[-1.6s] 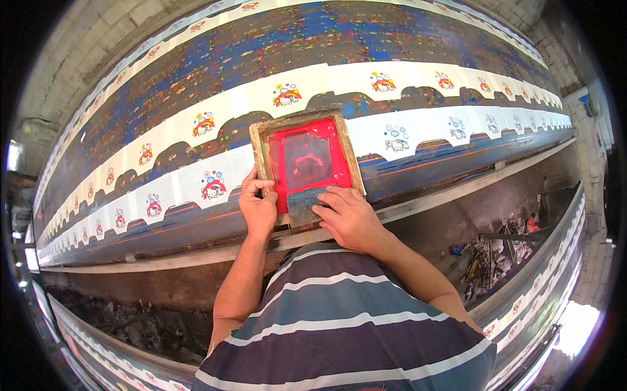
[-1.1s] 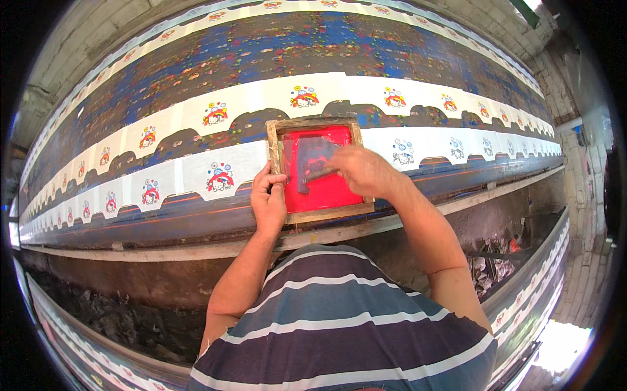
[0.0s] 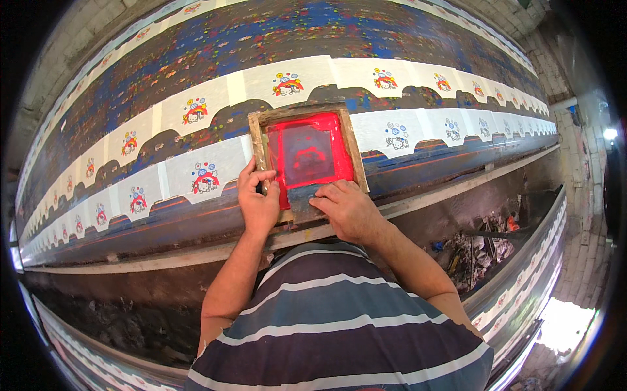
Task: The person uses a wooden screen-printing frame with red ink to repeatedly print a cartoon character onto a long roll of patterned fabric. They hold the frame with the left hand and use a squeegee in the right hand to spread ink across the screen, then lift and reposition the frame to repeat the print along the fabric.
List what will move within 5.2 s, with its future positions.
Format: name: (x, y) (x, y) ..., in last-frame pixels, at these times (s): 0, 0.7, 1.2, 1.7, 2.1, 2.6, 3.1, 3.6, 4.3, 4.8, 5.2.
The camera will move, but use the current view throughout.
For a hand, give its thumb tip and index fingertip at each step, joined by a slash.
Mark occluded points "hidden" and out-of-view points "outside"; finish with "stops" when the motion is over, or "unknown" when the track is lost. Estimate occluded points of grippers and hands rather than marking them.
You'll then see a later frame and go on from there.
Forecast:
wooden screen-printing frame: (309, 159) (381, 143) (392, 143) (377, 144) (385, 146) (389, 146) (389, 146) (417, 137) (446, 136) stops
dark flat squeegee: (312, 201) (389, 182) (398, 182) (408, 179) (398, 155) (395, 138) (403, 177) (424, 173) (451, 165) (459, 163) (459, 161)
left hand: (271, 184)/(273, 176) (342, 166)/(345, 156) (348, 167)/(351, 157) (347, 168)/(348, 159) (347, 158)/(349, 150) (352, 156)/(353, 148) (357, 165)/(356, 150) (384, 162)/(390, 152) (413, 156)/(418, 147) (419, 156)/(423, 150) (417, 148)/(420, 142)
right hand: (327, 217)/(315, 203) (420, 182)/(424, 166) (434, 186)/(435, 170) (417, 198)/(417, 182) (415, 154)/(405, 148) (412, 144)/(401, 134) (416, 192)/(409, 180) (447, 175)/(449, 161) (473, 172)/(476, 159) (466, 178)/(464, 166) (469, 166)/(463, 158)

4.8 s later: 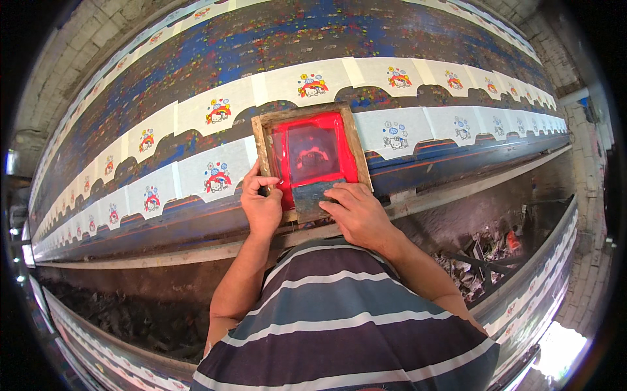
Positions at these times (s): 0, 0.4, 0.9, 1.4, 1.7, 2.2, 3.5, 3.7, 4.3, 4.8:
wooden screen-printing frame: (312, 159) (315, 160) (317, 161) (314, 162) (311, 161) (371, 144) (386, 146) (390, 146) (388, 146) (394, 142)
dark flat squeegee: (318, 199) (321, 196) (310, 127) (317, 197) (318, 203) (382, 185) (404, 175) (394, 135) (398, 161) (408, 180)
left hand: (275, 190)/(276, 182) (273, 179)/(273, 172) (275, 178)/(272, 165) (273, 179)/(270, 165) (272, 187)/(272, 169) (331, 170)/(334, 157) (353, 170)/(357, 161) stops
right hand: (335, 219)/(323, 204) (343, 201)/(330, 192) (329, 128)/(313, 121) (330, 207)/(316, 195) (333, 220)/(326, 200) (415, 189)/(418, 171) (421, 177)/(410, 169) (412, 134)/(401, 129) (414, 170)/(403, 160) (425, 188)/(426, 169)

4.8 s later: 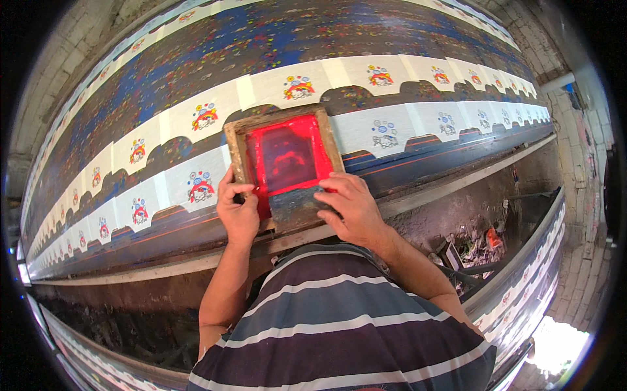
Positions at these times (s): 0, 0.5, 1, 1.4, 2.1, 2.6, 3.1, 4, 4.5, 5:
wooden screen-printing frame: (286, 164) (362, 145) (379, 142) (368, 144) (381, 141) (383, 141) (384, 144) (441, 130) stops
dark flat squeegee: (298, 208) (373, 185) (387, 179) (399, 178) (385, 129) (386, 153) (396, 177) (449, 160) (449, 161) (452, 156)
left hand: (251, 195)/(251, 188) (322, 171)/(325, 163) (333, 168)/(336, 159) (332, 167)/(336, 161) (346, 159)/(351, 153) (350, 159)/(355, 152) (347, 167)/(350, 148) (408, 151)/(413, 141) (406, 151)/(410, 143) (415, 148)/(417, 140)
right hand: (323, 214)/(320, 194) (405, 185)/(407, 168) (423, 183)/(425, 169) (413, 197)/(412, 185) (403, 128)/(391, 122) (407, 158)/(394, 149) (411, 189)/(411, 170) (473, 164)/(473, 152) (474, 165)/(476, 153) (466, 159)/(457, 152)

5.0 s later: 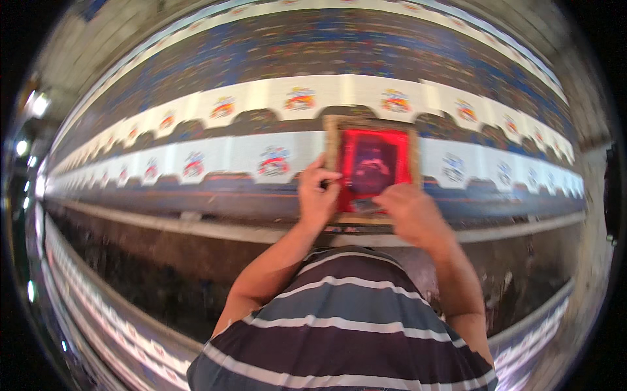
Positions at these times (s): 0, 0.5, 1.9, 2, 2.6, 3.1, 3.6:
wooden screen-printing frame: (372, 170) (375, 171) (446, 172) (447, 174) (437, 175) (442, 173) (445, 174)
dark flat squeegee: (370, 204) (376, 147) (444, 210) (445, 211) (453, 211) (451, 202) (451, 144)
left hand: (334, 183)/(336, 175) (336, 180)/(339, 174) (403, 184)/(408, 177) (403, 185)/(407, 178) (405, 187)/(408, 181) (406, 177)/(409, 169) (408, 177)/(413, 167)
right hand: (392, 213)/(379, 201) (397, 155)/(382, 143) (471, 224)/(476, 208) (474, 226)/(478, 211) (457, 238)/(463, 222) (467, 208)/(461, 201) (463, 151)/(454, 141)

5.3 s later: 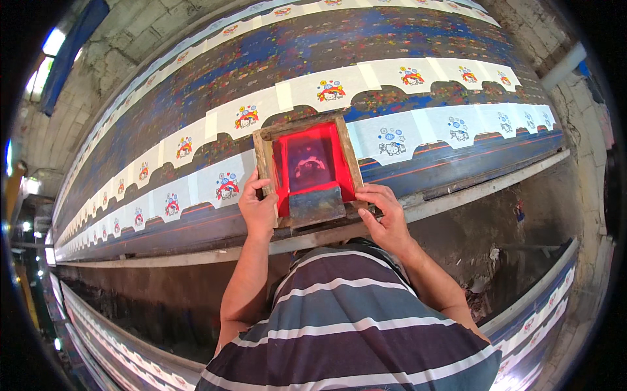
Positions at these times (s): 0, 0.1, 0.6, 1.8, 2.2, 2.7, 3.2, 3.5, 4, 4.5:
wooden screen-printing frame: (309, 168) (309, 164) (312, 165) (318, 166) (311, 165) (377, 147) (389, 146) (389, 145) (385, 150) (390, 149)
dark flat squeegee: (316, 206) (317, 203) (315, 202) (315, 191) (318, 203) (389, 186) (400, 184) (398, 184) (400, 180) (385, 120)
left hand: (274, 194)/(269, 179) (274, 193)/(269, 178) (276, 192)/(273, 180) (280, 183)/(279, 174) (280, 188)/(278, 177) (338, 173)/(339, 161) (346, 174)/(344, 159) (344, 176)/(341, 159) (346, 172)/(347, 160) (350, 165)/(351, 155)
right hand: (360, 210)/(358, 194) (364, 206)/(361, 191) (335, 223)/(327, 207) (333, 203)/(319, 190) (342, 213)/(336, 197) (425, 186)/(425, 171) (444, 185)/(443, 171) (448, 186)/(448, 172) (413, 195)/(404, 182) (406, 121)/(391, 114)

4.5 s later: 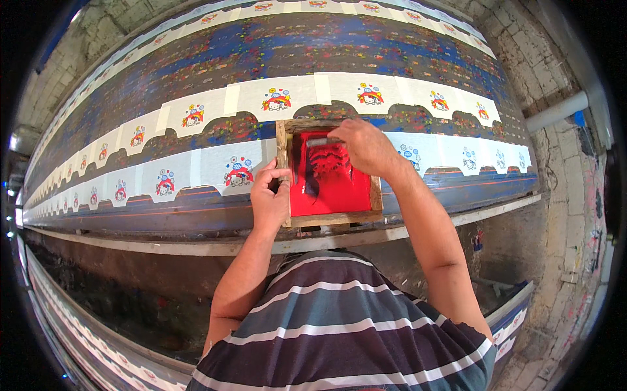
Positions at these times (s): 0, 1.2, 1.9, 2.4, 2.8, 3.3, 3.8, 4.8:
wooden screen-printing frame: (329, 172) (357, 166) (404, 165) (393, 165) (399, 165) (405, 165) (405, 165) (464, 165)
dark flat squeegee: (326, 142) (361, 208) (405, 202) (413, 201) (411, 183) (407, 142) (412, 198) (466, 193)
left hand: (284, 182)/(286, 172) (316, 184)/(318, 173) (358, 183)/(360, 168) (358, 183)/(361, 169) (365, 181)/(369, 169) (370, 183)/(376, 171) (371, 183)/(376, 169) (431, 175)/(437, 164)
right hand: (349, 146)/(334, 137) (396, 209)/(400, 193) (438, 212)/(441, 196) (420, 218)/(419, 203) (430, 184)/(419, 176) (426, 149)/(413, 139) (423, 212)/(415, 199) (486, 197)/(490, 184)

